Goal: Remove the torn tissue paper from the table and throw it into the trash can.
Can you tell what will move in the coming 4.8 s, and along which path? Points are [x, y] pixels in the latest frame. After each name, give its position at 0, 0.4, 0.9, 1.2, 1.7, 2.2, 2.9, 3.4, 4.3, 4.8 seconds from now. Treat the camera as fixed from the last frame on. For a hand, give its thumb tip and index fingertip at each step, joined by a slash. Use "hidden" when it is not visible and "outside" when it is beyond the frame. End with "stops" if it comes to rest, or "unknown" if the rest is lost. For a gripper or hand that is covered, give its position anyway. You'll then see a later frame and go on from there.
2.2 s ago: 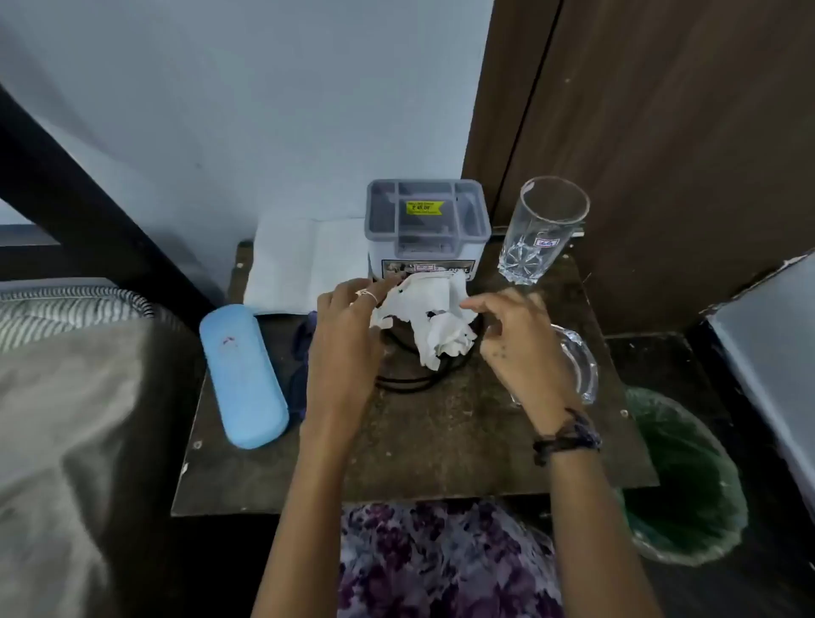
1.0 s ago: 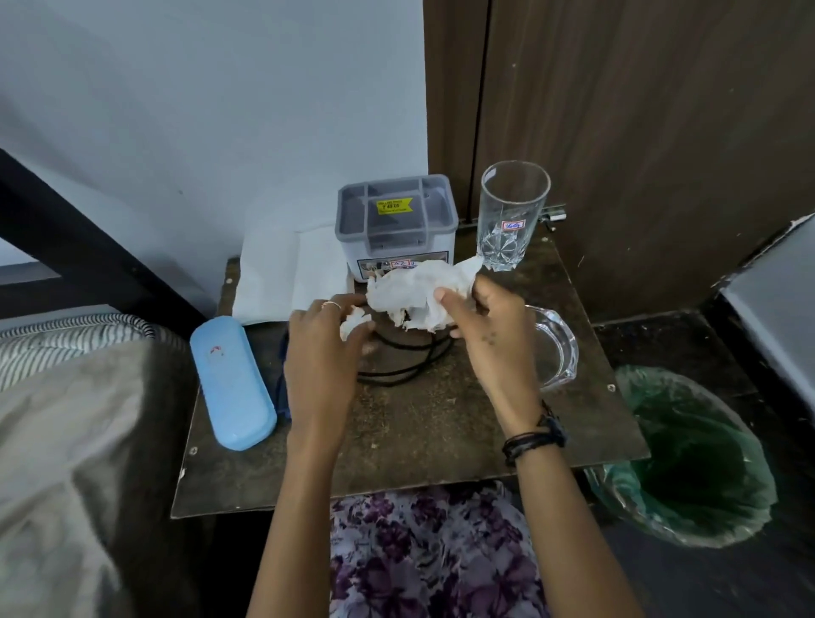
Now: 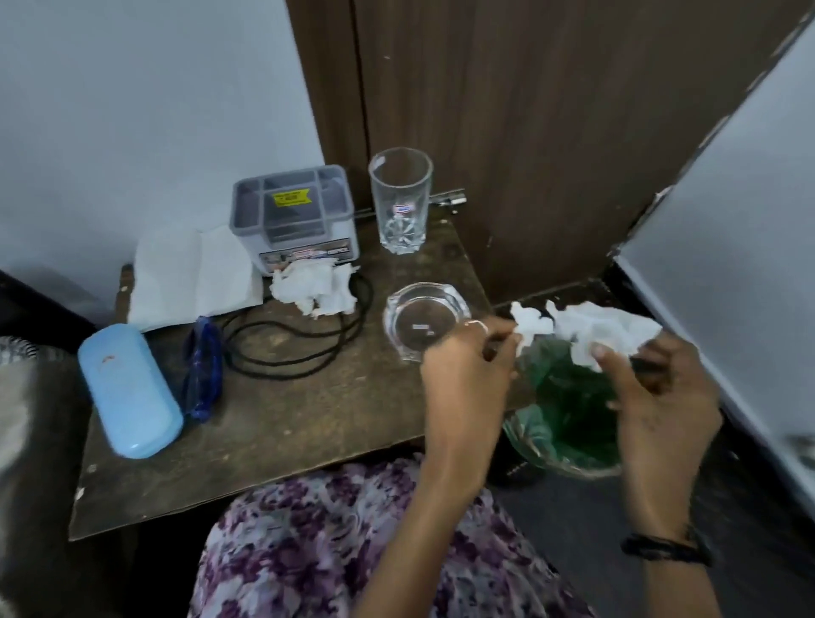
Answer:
large torn white tissue piece: [604, 331] [615, 376] hidden hidden hidden hidden hidden hidden hidden hidden
torn white tissue piece: [299, 283] [299, 283] [299, 283] [299, 283] [310, 279] [236, 273] hidden hidden hidden hidden
crumpled white tissue piece: [335, 291] [335, 291] [335, 291] [335, 291] [336, 280] [348, 268] [630, 384] hidden hidden hidden
twisted white tissue scrap: hidden hidden hidden hidden hidden [303, 300] [303, 300] [303, 300] [295, 297] [356, 283]
left hand: [515, 332]/[519, 321] [584, 400]/[592, 385] [566, 361]/[584, 344] [382, 302]/[392, 285] [295, 278]/[292, 268] [228, 280]/[235, 288] [589, 386]/[594, 384] [609, 385]/[611, 382] [284, 340]/[298, 317] [320, 315]/[330, 301]
right hand: [599, 341]/[632, 331] [623, 398]/[632, 382] [590, 342]/[584, 332] [399, 287]/[391, 282] [334, 283]/[349, 274] [366, 271]/[359, 250] [643, 389]/[641, 380] [628, 385]/[616, 375] [296, 277]/[317, 294] [372, 266]/[372, 276]

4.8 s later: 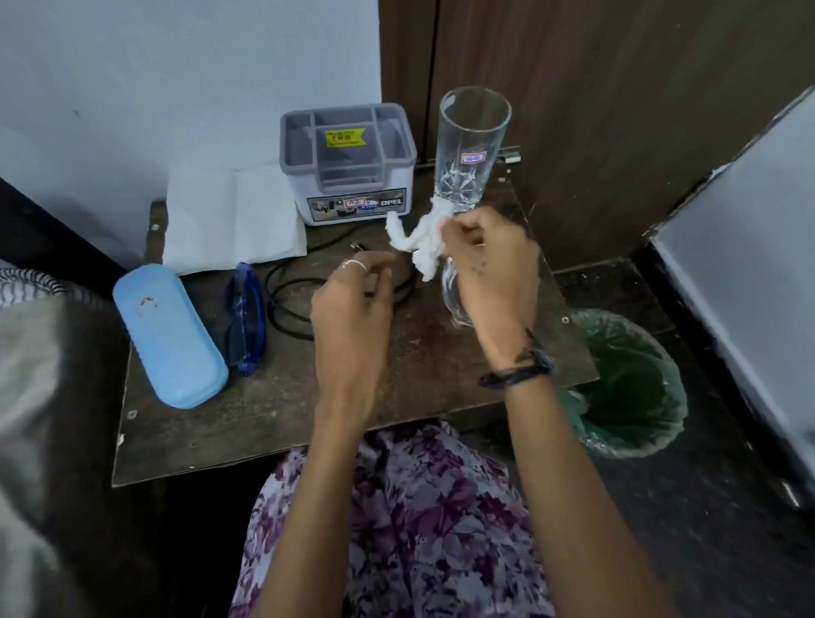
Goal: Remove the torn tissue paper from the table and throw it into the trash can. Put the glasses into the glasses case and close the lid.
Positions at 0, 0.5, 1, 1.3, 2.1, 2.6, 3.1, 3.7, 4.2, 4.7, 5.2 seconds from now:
twisted white tissue scrap: [424, 237] [713, 350] hidden hidden hidden hidden hidden hidden hidden hidden hidden
light blue glasses case: [169, 335] [169, 335] [169, 335] [169, 335] [177, 321] [304, 281] [381, 296] [365, 323] [371, 345] [370, 332] [369, 339]
left hand: [385, 270]/[395, 255] [663, 388]/[662, 384] [659, 392]/[663, 387] [576, 343]/[598, 318] [214, 346]/[138, 316] [300, 343]/[237, 254] [408, 347]/[349, 282] [335, 382]/[291, 299] [344, 389]/[299, 329] [350, 388]/[269, 293] [351, 382]/[292, 303]
right hand: [446, 219]/[442, 231] [745, 344]/[729, 354] [681, 373]/[666, 368] [596, 303]/[580, 296] [245, 310]/[233, 305] [344, 267]/[345, 253] [357, 317]/[393, 275] [401, 360]/[347, 293] [396, 362]/[352, 313] [377, 276]/[378, 271] [217, 288]/[233, 293]

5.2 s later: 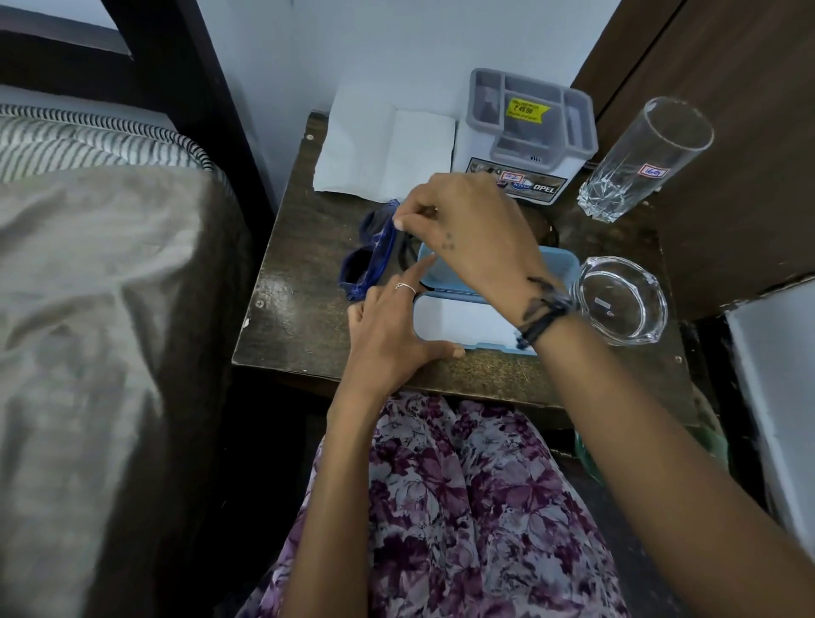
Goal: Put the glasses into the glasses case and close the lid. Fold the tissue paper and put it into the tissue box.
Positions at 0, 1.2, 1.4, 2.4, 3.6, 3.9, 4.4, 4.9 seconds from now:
light blue glasses case: [484, 312] [490, 312] [491, 310] [502, 310] [493, 320] [491, 319] [353, 253] [352, 222]
blue sunglasses: [372, 250] [509, 293] [492, 328] [497, 324] hidden hidden hidden hidden
left hand: [465, 346]/[434, 253] [466, 348]/[441, 248] [466, 348]/[443, 262] [477, 348]/[425, 231] [461, 323]/[461, 273] [464, 326]/[456, 271] [341, 263]/[287, 220] [359, 264]/[323, 203]
right hand: [395, 213]/[399, 224] [523, 292]/[520, 288] [505, 313]/[496, 313] [546, 283]/[534, 258] [500, 348]/[524, 293] [517, 351]/[529, 282] [383, 277]/[384, 213] [382, 246]/[389, 187]

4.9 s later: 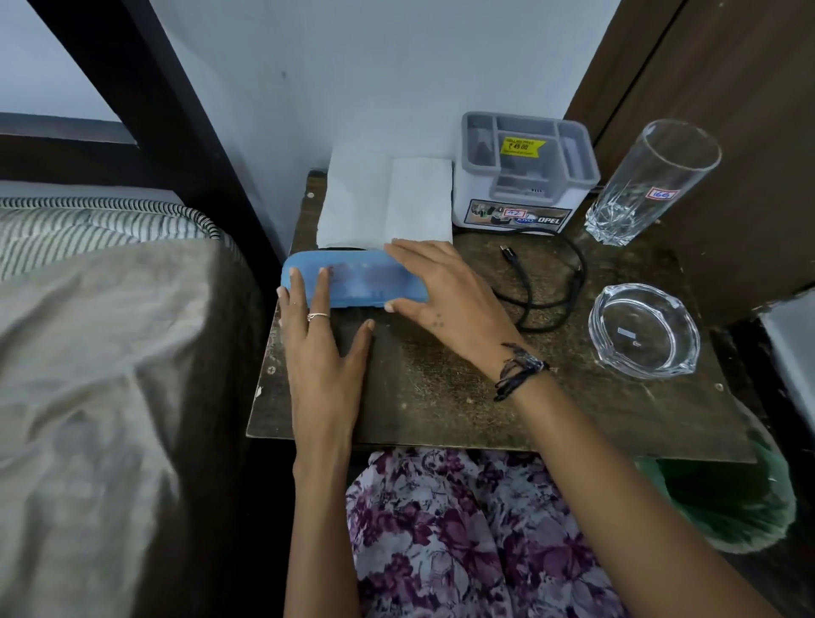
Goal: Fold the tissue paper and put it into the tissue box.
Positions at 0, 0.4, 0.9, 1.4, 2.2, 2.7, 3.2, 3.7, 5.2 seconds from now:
stack of white tissues: [386, 200] [386, 200] [394, 190] [399, 228] [504, 360] [497, 362] [489, 344] [503, 331] [530, 302]
stack of white tissues: hidden hidden hidden hidden hidden hidden [461, 334] [466, 334] [472, 378]
left hand: [367, 319]/[325, 263] [373, 205]/[361, 181] [369, 206]/[351, 181] [344, 260]/[342, 256] [496, 375]/[482, 356] [455, 354]/[489, 351] [515, 364]/[470, 336] [532, 384]/[478, 338] [521, 319]/[518, 286]
right hand: [388, 298]/[390, 239] [450, 220]/[455, 231] [432, 213]/[446, 219] [468, 226]/[468, 229] [539, 392]/[545, 358] [535, 354]/[519, 348] [502, 339]/[486, 352] [485, 335]/[513, 365] [533, 318]/[544, 269]

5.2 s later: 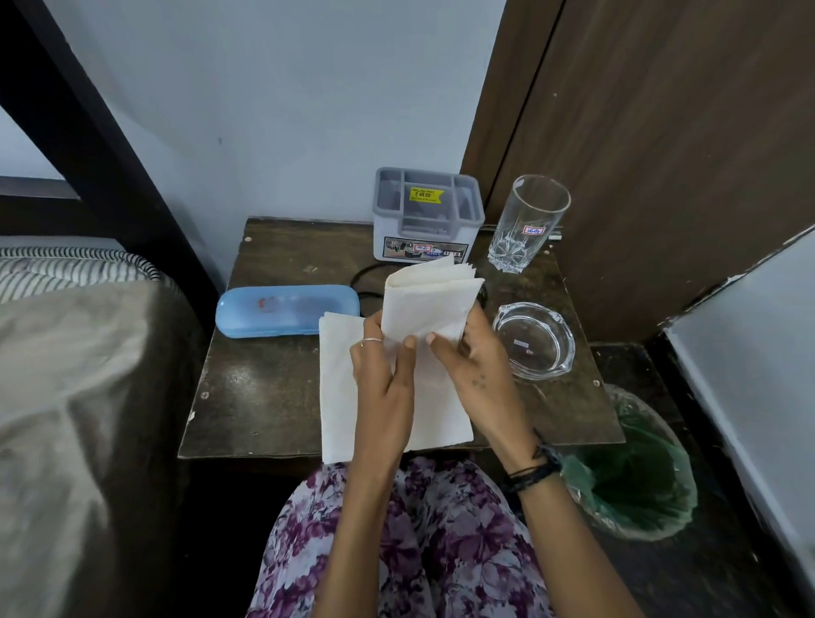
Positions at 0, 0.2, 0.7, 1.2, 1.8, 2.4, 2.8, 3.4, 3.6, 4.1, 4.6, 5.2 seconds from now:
stack of white tissues: [428, 319] [434, 329] [427, 335] [480, 176] [466, 105] [466, 132] [456, 148] [450, 154] [452, 155] [453, 152] [456, 164] [456, 164]
left hand: [415, 331]/[410, 304] [413, 332]/[418, 313] [389, 364]/[390, 357] [414, 246]/[417, 266] [411, 173]/[413, 169] [397, 188]/[395, 189] [405, 205]/[395, 204] [411, 203]/[400, 195] [408, 192]/[405, 198] [405, 185]/[396, 183] [418, 203]/[406, 192] [356, 399]/[310, 359]
right hand: [429, 331]/[437, 291] [435, 337]/[437, 304] [438, 355]/[438, 320] [460, 250]/[462, 250] [460, 165]/[461, 177] [453, 187]/[458, 191] [449, 200]/[454, 198] [439, 204]/[450, 203] [448, 192]/[456, 200] [447, 186]/[454, 189] [430, 209]/[441, 209] [436, 379]/[473, 352]

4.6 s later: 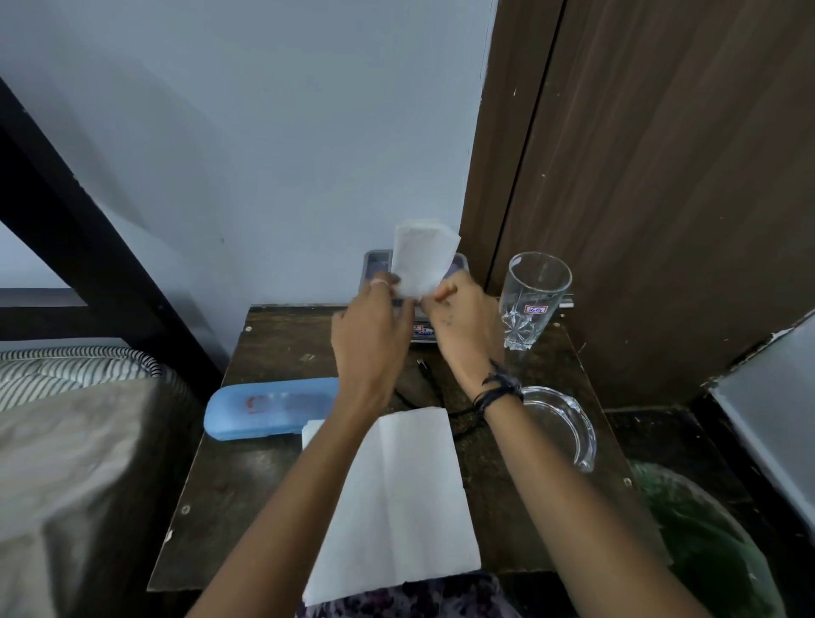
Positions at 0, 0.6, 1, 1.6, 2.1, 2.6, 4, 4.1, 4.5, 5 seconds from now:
stack of white tissues: [391, 502] [383, 493] [385, 494] [423, 489] [428, 444] [434, 382] [429, 255] [428, 259] [423, 263] [421, 272]
left hand: [408, 292]/[396, 281] [346, 512]/[297, 464] [345, 494]/[324, 453] [410, 497]/[388, 446] [406, 466]/[412, 432] [405, 436]/[400, 444] [396, 292]/[384, 280] [398, 296]/[388, 282] [401, 268]/[379, 271] [392, 286]/[376, 293]
right hand: [422, 295]/[434, 294] [436, 485]/[477, 449] [425, 504]/[465, 455] [457, 467]/[443, 475] [451, 470]/[440, 455] [446, 427]/[450, 437] [425, 282]/[441, 266] [427, 284]/[444, 271] [431, 272]/[440, 259] [441, 278]/[449, 252]

